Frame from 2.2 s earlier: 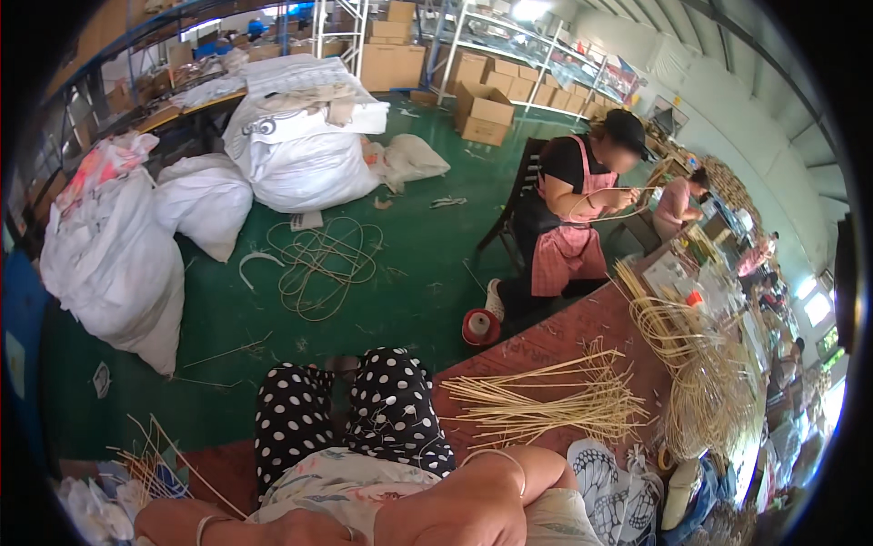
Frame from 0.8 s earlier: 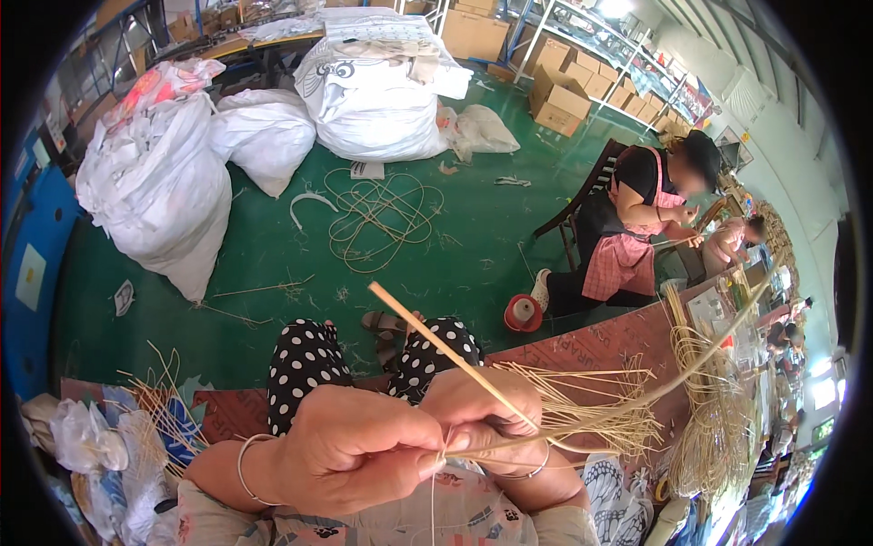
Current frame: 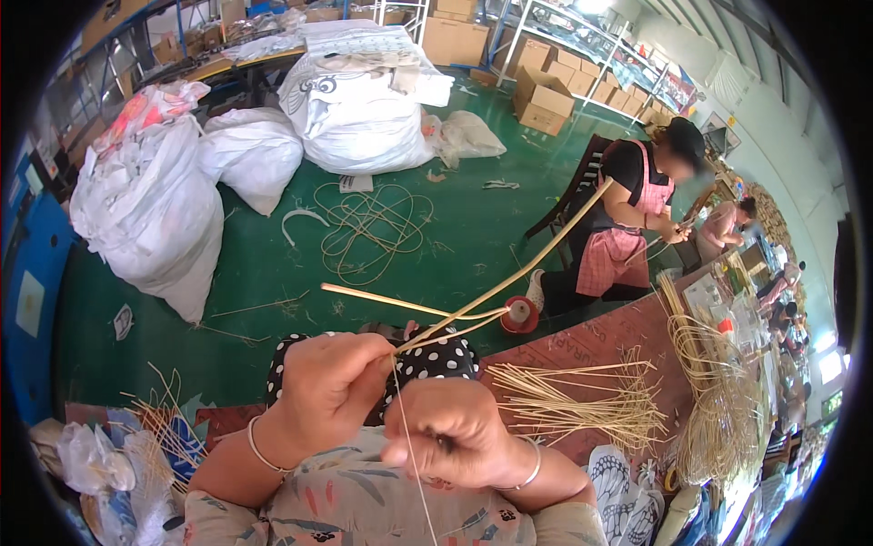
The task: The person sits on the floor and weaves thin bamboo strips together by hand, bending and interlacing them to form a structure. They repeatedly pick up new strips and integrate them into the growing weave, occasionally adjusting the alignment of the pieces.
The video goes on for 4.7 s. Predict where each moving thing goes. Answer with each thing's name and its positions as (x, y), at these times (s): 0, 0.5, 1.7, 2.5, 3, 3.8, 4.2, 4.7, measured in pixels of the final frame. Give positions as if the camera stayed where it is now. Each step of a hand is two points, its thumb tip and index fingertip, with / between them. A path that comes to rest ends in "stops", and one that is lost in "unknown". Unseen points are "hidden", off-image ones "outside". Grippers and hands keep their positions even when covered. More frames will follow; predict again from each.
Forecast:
tied pair of bamboo strips: (406, 347) (450, 501) (451, 482) (436, 376) (410, 375) (279, 445) (446, 444) (432, 408)
thin white thread: (413, 457) (453, 519) (449, 514) (428, 476) hidden hidden (447, 502) (426, 486)
small black thread snips: (443, 442) (504, 520) (491, 512) (434, 402) (541, 355) hidden hidden (493, 448)
left hand: (382, 365)/(388, 358) (415, 488)/(419, 475) (413, 483)/(419, 471) (429, 423)/(422, 388) (388, 393)/(387, 385) (414, 524)/(425, 514) (432, 458)/(434, 443) (410, 425)/(412, 411)
right hand: (407, 455)/(419, 450) (446, 536)/(427, 498) (430, 466)/(426, 452) (419, 403)/(447, 374) (514, 351)/(508, 340) (535, 545)/outside (438, 436)/(443, 434) (456, 433)/(458, 417)

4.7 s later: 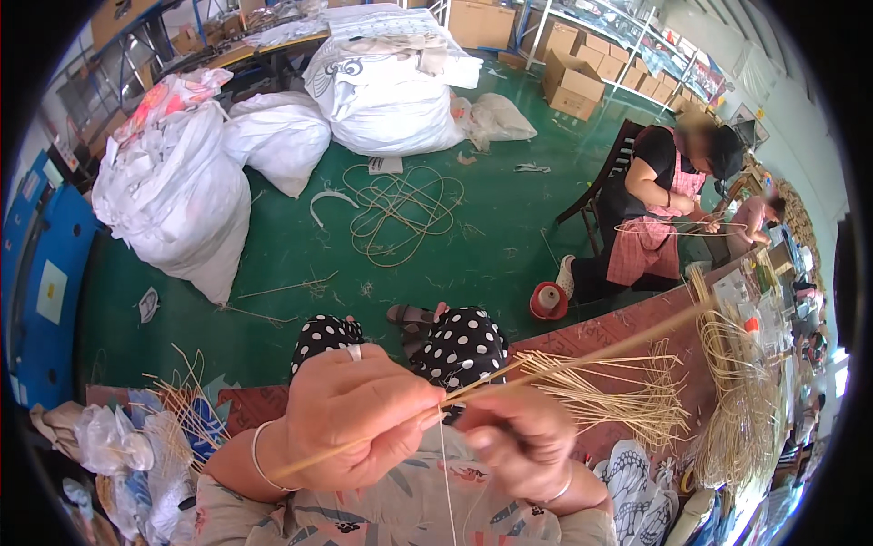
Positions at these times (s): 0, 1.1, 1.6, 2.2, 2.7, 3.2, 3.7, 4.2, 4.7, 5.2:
tied pair of bamboo strips: (457, 396) (460, 445) (456, 410) (465, 442) (464, 431) (464, 463) (460, 442) (390, 390) (421, 344) (462, 506)
thin white thread: (446, 478) (441, 504) (450, 483) (450, 498) (441, 505) (438, 509) (456, 497) (461, 505) (468, 516) (478, 529)
small black thread snips: (518, 440) hidden (503, 438) (533, 459) (537, 501) hidden hidden hidden (462, 428) (520, 531)
left hand: (432, 413)/(435, 398) (440, 455)/(449, 440) (427, 416)/(429, 409) (426, 451)/(438, 435) (434, 452)/(436, 432) (442, 469)/(452, 464) (442, 453)/(441, 439) (363, 405)/(354, 388) (378, 360)/(385, 352) (436, 491)/(434, 476)
right hand: (480, 422)/(483, 405) (466, 440)/(450, 407) (463, 418)/(480, 396) (460, 463)/(467, 446) (493, 511)/(466, 488) (460, 447)/(455, 427) (441, 435)/(438, 433) outside (419, 442)/(432, 436) (457, 524)/(457, 493)

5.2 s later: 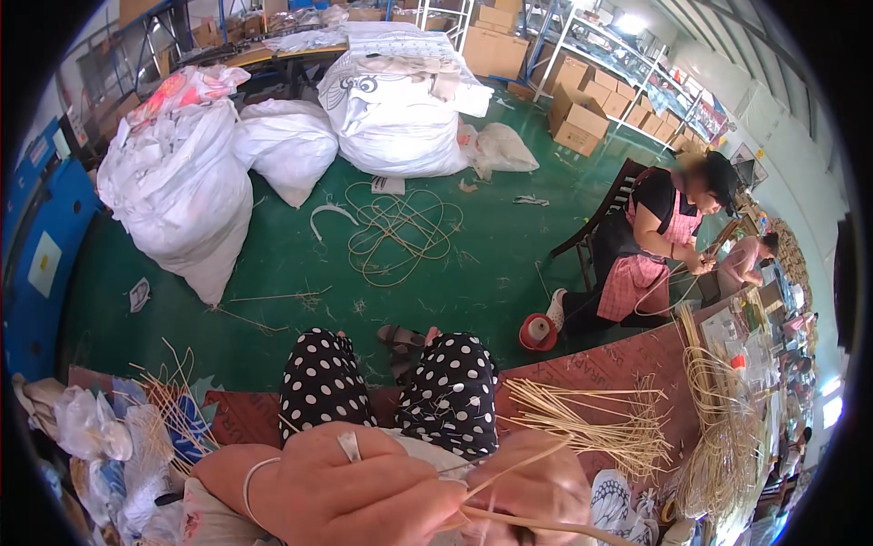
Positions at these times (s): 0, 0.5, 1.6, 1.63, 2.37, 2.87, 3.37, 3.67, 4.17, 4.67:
tied pair of bamboo strips: (472, 511) (430, 371) (434, 372) (434, 372) (457, 389) (417, 369) (155, 378) hidden hidden hidden
pair of bamboo strips, one bent: hidden hidden hidden hidden hidden hidden hidden hidden (576, 451) (594, 468)
thin white thread: (484, 532) (426, 470) (437, 470) (435, 475) (445, 486) hidden hidden hidden hidden hidden
small black thread snips: (522, 535) (475, 431) (479, 450) (483, 463) (458, 402) hidden hidden hidden hidden hidden
left hand: (445, 498)/(448, 482) (412, 389)/(413, 383) (422, 390)/(424, 378) (420, 391)/(423, 379) (451, 424)/(450, 398) (373, 409)/(373, 399) (175, 427)/(171, 431) (172, 413)/(169, 418) (214, 350)/(207, 348) (239, 344)/(234, 341)
right hand: (462, 530)/(465, 500) (414, 429)/(429, 418) (435, 418)/(447, 404) (438, 428)/(455, 410) (477, 403)/(485, 379) (484, 346)/(496, 340) (568, 387)/(566, 387) (578, 446)/(581, 454) (577, 443)/(571, 445) (589, 473)/(585, 474)

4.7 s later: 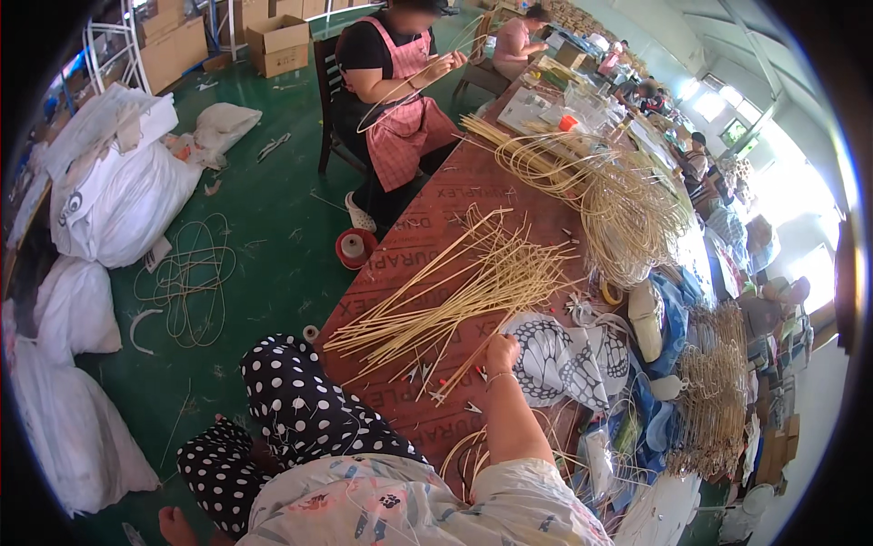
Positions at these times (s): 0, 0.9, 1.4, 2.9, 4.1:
pair of bamboo strips, one bent: (499, 328) (437, 284) (245, 333) (207, 442) (185, 468)
small black thread snips: hidden hidden hidden (251, 367) (230, 423)
left hand: (172, 511)/(170, 512) (182, 468)/(172, 457) (283, 432)/(249, 356) (205, 500)/(197, 482) (188, 492)/(182, 482)
right hand: (498, 337)/(497, 338) (408, 313)/(408, 318) (274, 429)/(269, 421) (224, 374)/(227, 379) (206, 431)/(207, 425)

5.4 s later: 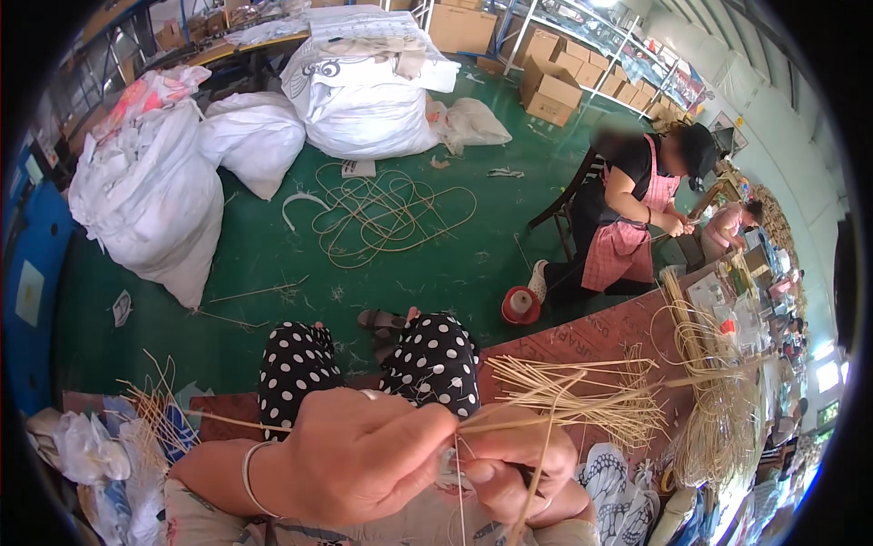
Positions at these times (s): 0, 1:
pair of bamboo strips, one bent: (467, 429) (448, 419)
right hand: (462, 465)/(462, 443) (434, 441)/(423, 429)

